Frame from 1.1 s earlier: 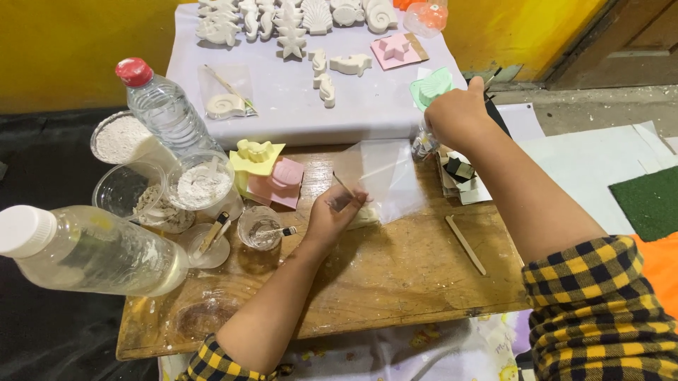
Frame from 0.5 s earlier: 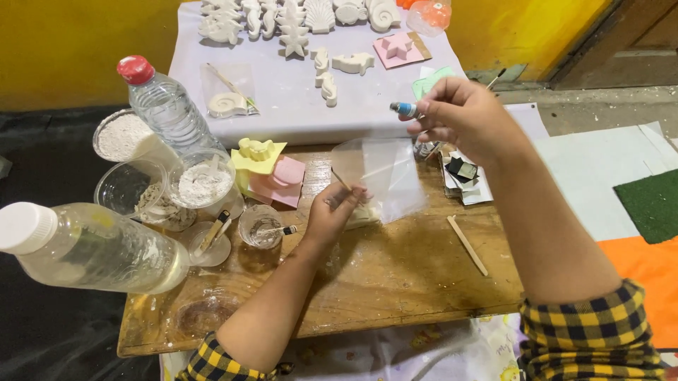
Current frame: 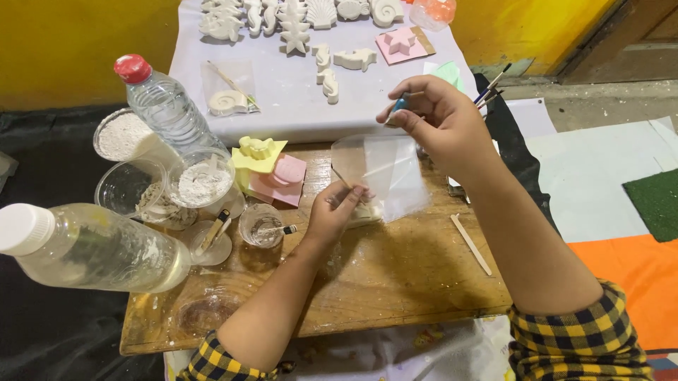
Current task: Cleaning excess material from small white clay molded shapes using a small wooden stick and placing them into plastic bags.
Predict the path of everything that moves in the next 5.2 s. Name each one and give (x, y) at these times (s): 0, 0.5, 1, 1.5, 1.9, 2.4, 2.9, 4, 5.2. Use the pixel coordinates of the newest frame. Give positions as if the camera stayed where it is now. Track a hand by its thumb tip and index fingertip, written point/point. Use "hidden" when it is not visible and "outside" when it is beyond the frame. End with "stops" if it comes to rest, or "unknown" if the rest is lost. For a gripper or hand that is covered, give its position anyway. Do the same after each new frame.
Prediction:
clear plastic bag with white shape and thin brush: (370, 181) (365, 181) (365, 183) (363, 186) (363, 184) (363, 185) (372, 193) (360, 196) (363, 197)
small blue paint tube: (398, 107) (387, 122) (378, 148) (378, 190) (374, 203) (379, 204) (383, 204) stops
left hand: (362, 189)/(368, 189) (367, 196)/(364, 194) (371, 196)/(362, 194) (371, 182)/(371, 188) (368, 190)/(370, 185) (376, 207)/(370, 186) (382, 202)/(376, 197) (338, 191)/(347, 177) (345, 179)/(337, 171)
right hand: (393, 119)/(391, 92) (383, 125)/(380, 116) (373, 151)/(371, 141) (386, 162)/(385, 170) (385, 169)/(385, 167) (376, 193)/(376, 150) (372, 189)/(375, 186) (379, 189)/(372, 177) (376, 180)/(385, 181)

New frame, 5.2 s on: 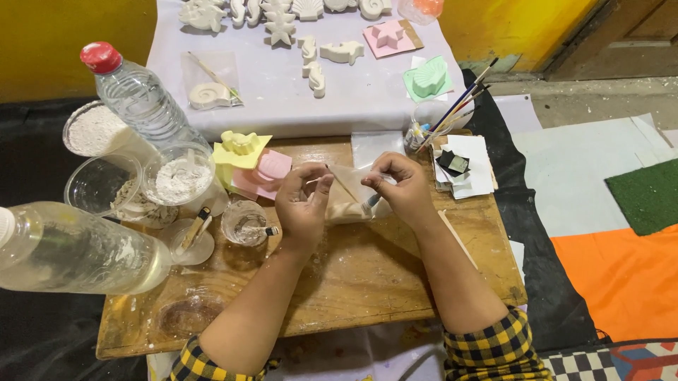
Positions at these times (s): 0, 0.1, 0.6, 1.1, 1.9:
left hand: (330, 175)/(322, 167) (333, 177)/(326, 170) (335, 182)/(313, 157) (334, 179)/(335, 168) (332, 180)/(334, 180)
right hand: (363, 176)/(372, 177) (361, 179)/(373, 178) (373, 181)/(390, 133) (372, 183)/(373, 162) (382, 167)/(389, 168)

